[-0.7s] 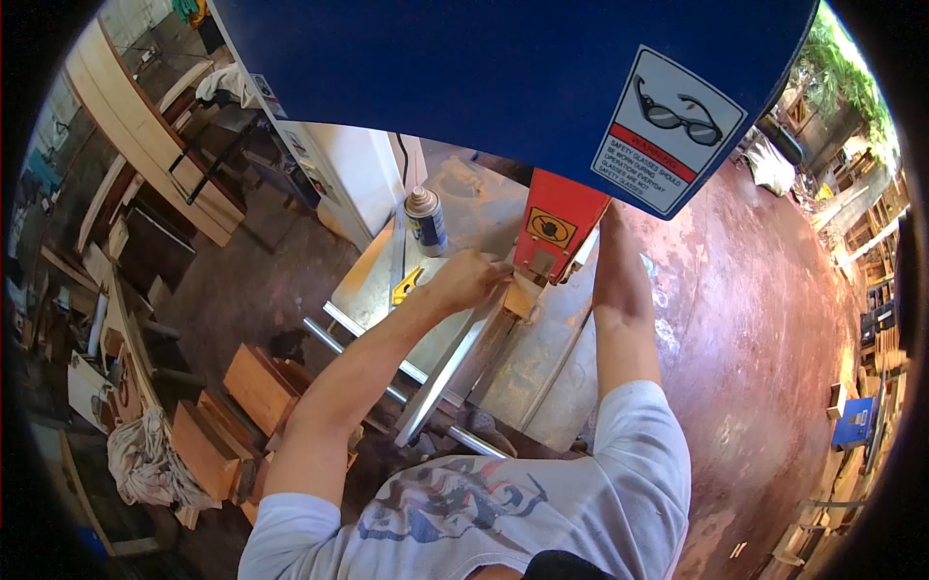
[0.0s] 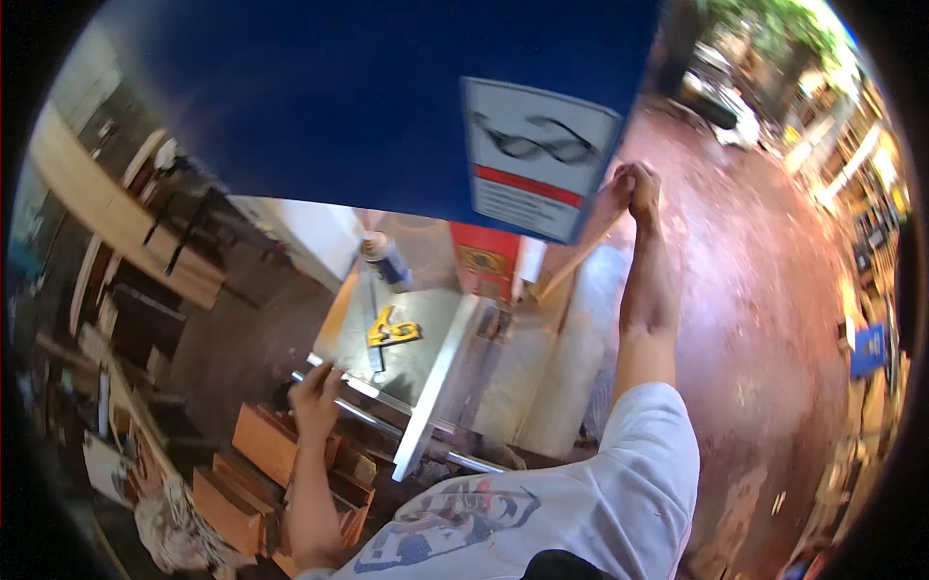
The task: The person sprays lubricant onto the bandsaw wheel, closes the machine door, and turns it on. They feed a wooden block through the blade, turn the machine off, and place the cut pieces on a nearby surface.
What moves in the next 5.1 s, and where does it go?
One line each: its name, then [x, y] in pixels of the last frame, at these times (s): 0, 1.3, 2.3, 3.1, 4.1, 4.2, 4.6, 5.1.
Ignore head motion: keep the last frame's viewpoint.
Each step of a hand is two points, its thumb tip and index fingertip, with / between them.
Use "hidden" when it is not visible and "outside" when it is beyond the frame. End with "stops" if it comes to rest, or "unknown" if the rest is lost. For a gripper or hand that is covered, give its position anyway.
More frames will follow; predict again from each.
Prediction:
thick pale wooden block: [578, 249] [582, 531] [623, 523] [626, 412] stops
thin yellowish wooden slice: [585, 252] [603, 505] [537, 505] outside [527, 459] [502, 447] stops
left hand: [338, 371]/[332, 363] [579, 550]/[586, 532] [571, 538]/[573, 529] [604, 420]/[605, 413] outside/[367, 573] outside/[325, 579] [251, 561]/[240, 569] [241, 524]/[247, 528]
right hand: [629, 167]/[620, 170] [623, 571]/[637, 550] [601, 562]/[600, 544] outside [557, 505]/[569, 499] [552, 518]/[563, 510] [546, 536]/[542, 538] [500, 511]/[500, 507]

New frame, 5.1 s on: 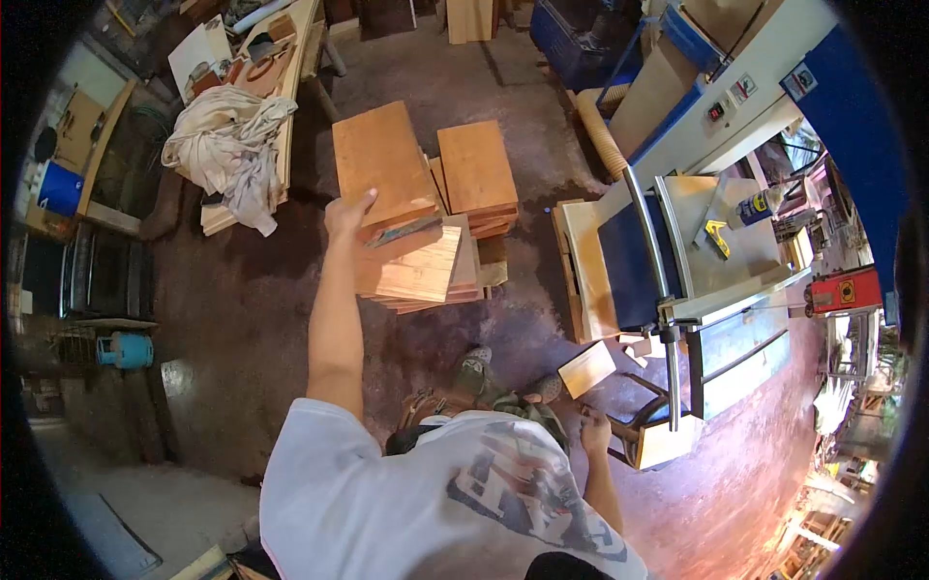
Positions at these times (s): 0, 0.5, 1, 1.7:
orange-brown wooden block: [383, 164] [409, 190] [613, 314] [670, 425]
left hand: [374, 191]/[363, 201] [395, 219]/[371, 202] [545, 321]/[549, 298] [603, 424]/[636, 385]
right hand: [588, 416]/[588, 414] [529, 312]/[533, 298] [603, 364]/[629, 339] [684, 458]/[705, 420]

